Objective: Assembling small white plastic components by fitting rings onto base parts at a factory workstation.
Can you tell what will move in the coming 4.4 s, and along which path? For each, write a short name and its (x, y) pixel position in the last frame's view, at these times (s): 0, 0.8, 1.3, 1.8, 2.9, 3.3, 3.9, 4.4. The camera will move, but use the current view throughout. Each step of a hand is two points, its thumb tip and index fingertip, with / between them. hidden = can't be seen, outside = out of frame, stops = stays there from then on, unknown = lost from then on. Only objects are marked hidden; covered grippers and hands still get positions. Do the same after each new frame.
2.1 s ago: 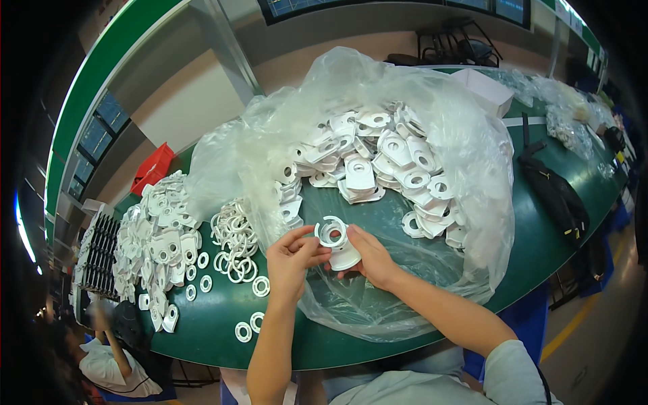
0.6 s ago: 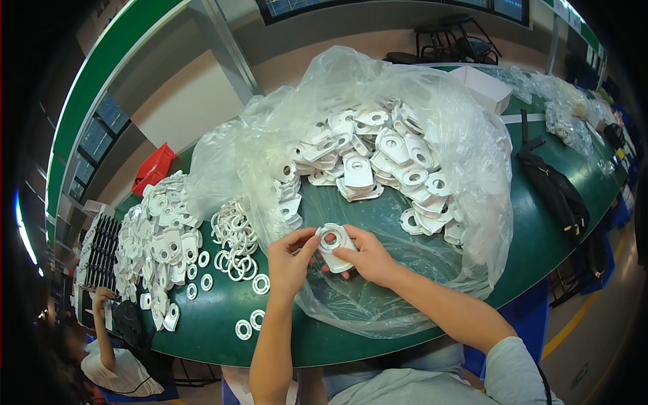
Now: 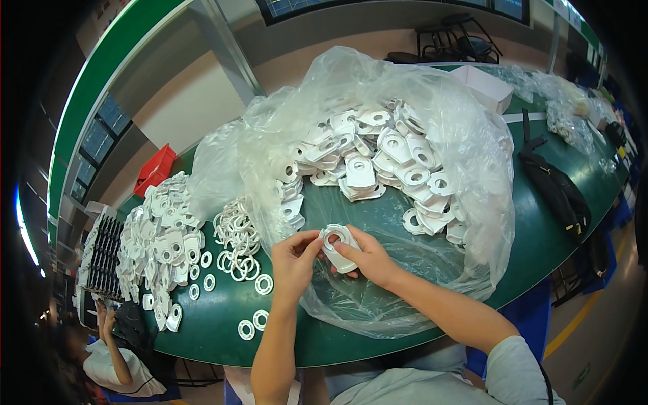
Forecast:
white plastic base plate: (340, 250) (343, 250) (339, 257) (342, 246) (333, 249) (248, 280) hidden hidden
white C-shaped clip ring: (333, 238) (337, 239) (335, 242) (336, 235) (327, 238) (238, 274) hidden hidden
white plastic base plate: (360, 171) (360, 171) (360, 171) (360, 171) (360, 171) (360, 171) (360, 171) (356, 184)
left hand: (320, 240)/(322, 234) (323, 243)/(324, 235) (324, 246)/(327, 236) (333, 246)/(329, 222) (337, 247)/(333, 230) (229, 276)/(234, 281) (204, 268)/(198, 262) (218, 288)/(210, 279)
right hand: (336, 245)/(328, 240) (339, 239)/(332, 243) (336, 243)/(333, 250) (343, 238)/(332, 238) (342, 251)/(330, 236) (337, 263)/(322, 258) (335, 256)/(331, 249) (364, 194)/(359, 186)

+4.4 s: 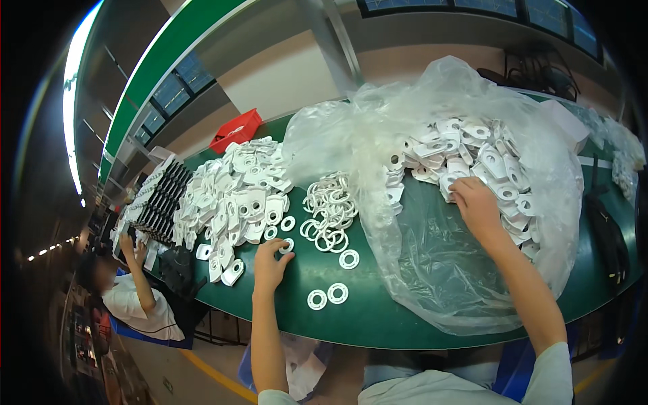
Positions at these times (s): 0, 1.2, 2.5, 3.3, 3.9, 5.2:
white plastic base plate: (456, 186) (430, 253) (425, 254) (427, 250) (427, 249) (435, 248)
flat white plastic ring: (287, 245) (428, 244) (429, 241) (430, 236) (432, 236) (442, 235)
white C-shaped clip ring: hidden hidden (308, 225) (413, 237) (415, 239) (424, 237)
left hand: (288, 255)/(282, 245) (405, 264)/(417, 252) (320, 233)/(314, 225) (401, 230)/(396, 234) (401, 229)/(397, 233) (409, 241)/(411, 234)
right hand: (457, 197)/(455, 188) (444, 250)/(436, 238) (420, 242)/(409, 244) (430, 234)/(413, 236) (423, 249)/(412, 236) (431, 235)/(421, 240)

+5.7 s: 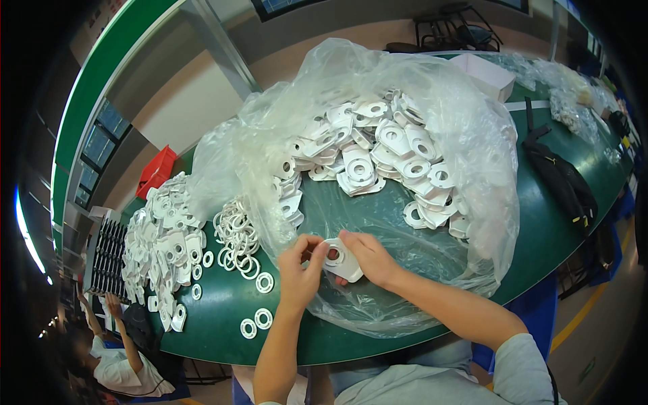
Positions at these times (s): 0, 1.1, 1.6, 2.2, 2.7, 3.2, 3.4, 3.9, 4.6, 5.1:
white plastic base plate: (342, 260) (137, 253) hidden hidden hidden hidden hidden hidden hidden hidden
flat white plastic ring: (333, 253) (136, 254) hidden hidden hidden hidden hidden hidden hidden hidden
white C-shaped clip ring: (332, 252) (136, 254) hidden hidden hidden hidden hidden hidden hidden hidden
white plastic base plate: (358, 166) (358, 166) (358, 166) (361, 160) (339, 258) (348, 254) (348, 251) (356, 258) (351, 256) (348, 248)
flat white plastic ring: (264, 282) (264, 282) (262, 282) (256, 278) (305, 242) (338, 254) (336, 249) (344, 249) (341, 247) (342, 237)
white C-shaped clip ring: hidden hidden hidden hidden hidden hidden hidden (249, 266) (253, 257) (308, 225)
left hand: (330, 251)/(325, 246) (145, 255)/(137, 252) (266, 291)/(260, 281) (262, 288)/(259, 283) (308, 257)/(305, 249) (336, 278)/(338, 265) (332, 276)/(337, 260) (311, 270)/(310, 256) (245, 262)/(246, 257) (288, 232)/(290, 223)
right hand: (342, 235)/(335, 257) (340, 247)/(330, 263) (343, 243)/(340, 238) (374, 175)/(369, 171) (351, 269)/(336, 242) (354, 270)/(335, 236) (357, 271)/(340, 233) (353, 249)/(347, 243) (348, 245)/(344, 247) (349, 230)/(342, 237)

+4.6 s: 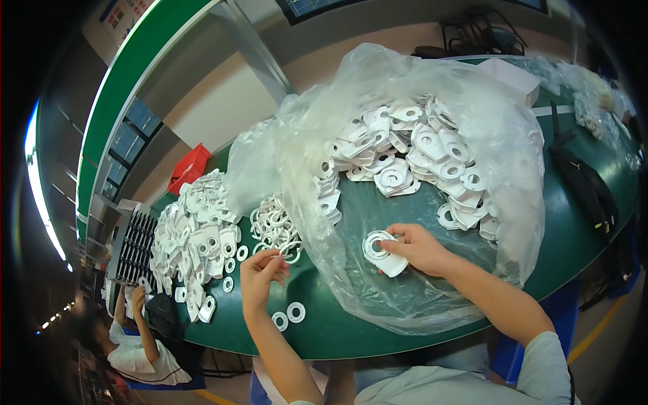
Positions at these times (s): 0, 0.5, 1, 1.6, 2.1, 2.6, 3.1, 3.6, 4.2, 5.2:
white plastic base plate: (386, 254) (384, 247) (384, 247) (385, 247) (387, 244) (386, 246) (388, 251) (385, 248) (400, 248) (388, 243)
flat white plastic ring: (378, 245) (378, 236) (378, 237) (378, 237) (381, 235) (380, 237) (382, 242) (380, 241) (391, 250) (382, 233)
white C-shaped clip ring: (290, 252) (347, 223) (375, 236) (377, 237) (379, 234) (379, 236) (381, 238) (380, 239) (387, 251) (381, 234)
left hand: (280, 257)/(281, 252) (326, 229)/(328, 221) (358, 239)/(360, 234) (364, 245)/(359, 234) (366, 242)/(365, 236) (364, 242)/(366, 239) (372, 245)/(372, 235) (368, 244)/(366, 236) (376, 265)/(373, 259) (382, 253)/(381, 233)
right hand: (383, 244)/(378, 246) (384, 230)/(377, 237) (389, 223)/(375, 233) (382, 250)/(376, 235) (383, 245)/(377, 234) (383, 244)/(376, 238) (385, 239)/(378, 243) (383, 245)/(380, 246) (390, 269)/(384, 257) (388, 249)/(379, 229)

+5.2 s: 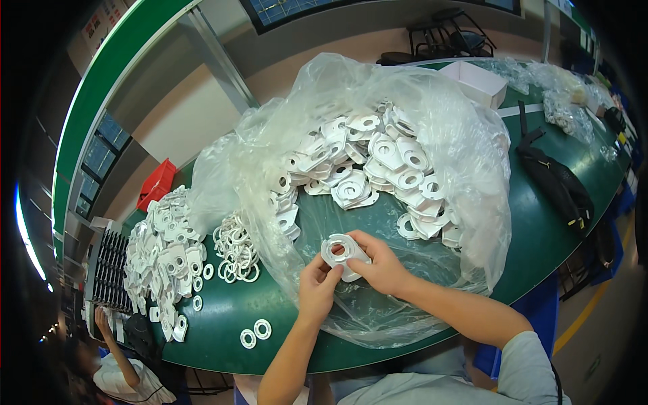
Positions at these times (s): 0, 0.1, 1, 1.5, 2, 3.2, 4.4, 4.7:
white plastic base plate: (345, 258) (345, 258) (343, 261) (196, 283) hidden hidden hidden hidden
flat white plastic ring: (338, 249) (339, 250) (334, 253) (186, 280) hidden hidden hidden hidden
white C-shaped clip ring: (337, 249) (338, 249) (333, 253) (186, 280) hidden hidden hidden hidden
white plastic base plate: (349, 188) (349, 188) (349, 188) (349, 188) (349, 188) (323, 282) (343, 257) (341, 254)
flat white plastic ring: (262, 329) (262, 329) (262, 329) (262, 329) (262, 329) (328, 292) (335, 264) (331, 260)
white C-shaped clip ring: hidden hidden hidden hidden hidden hidden (238, 260) (215, 242)
left hand: (342, 268)/(341, 247) (342, 267)/(340, 246) (325, 256)/(326, 249) (181, 277)/(185, 281) (245, 318)/(237, 305) (327, 306)/(328, 293) (239, 263)/(236, 258) (215, 242)/(215, 238)
right hand: (347, 263)/(337, 243) (347, 264)/(337, 244) (345, 269)/(331, 249) (350, 257)/(343, 269) (351, 248)/(350, 246) (324, 268)/(323, 255) (338, 260)/(338, 245) (336, 257)/(334, 244)

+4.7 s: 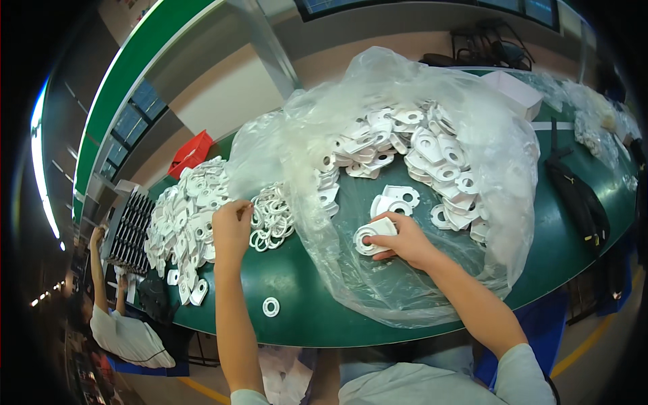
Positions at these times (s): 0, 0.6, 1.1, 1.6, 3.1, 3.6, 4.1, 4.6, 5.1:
white C-shaped clip ring: (253, 210) (354, 231) (360, 236) (358, 238) (359, 233) (362, 232) (363, 233) (366, 234) (368, 237)
left hand: (253, 210)/(254, 207) (345, 230)/(350, 243) (353, 233)/(356, 247) (353, 233)/(355, 247) (346, 234)/(350, 227) (347, 233)/(350, 229) (348, 235)/(349, 229) (354, 241)/(355, 225) (354, 243)/(357, 229)
right hand: (371, 238)/(370, 225) (378, 223)/(371, 221) (383, 216)/(371, 222) (371, 235)/(367, 225) (363, 250)/(357, 238) (363, 246)/(359, 239) (364, 245)/(360, 238) (366, 240)/(367, 244) (367, 244)/(368, 243)

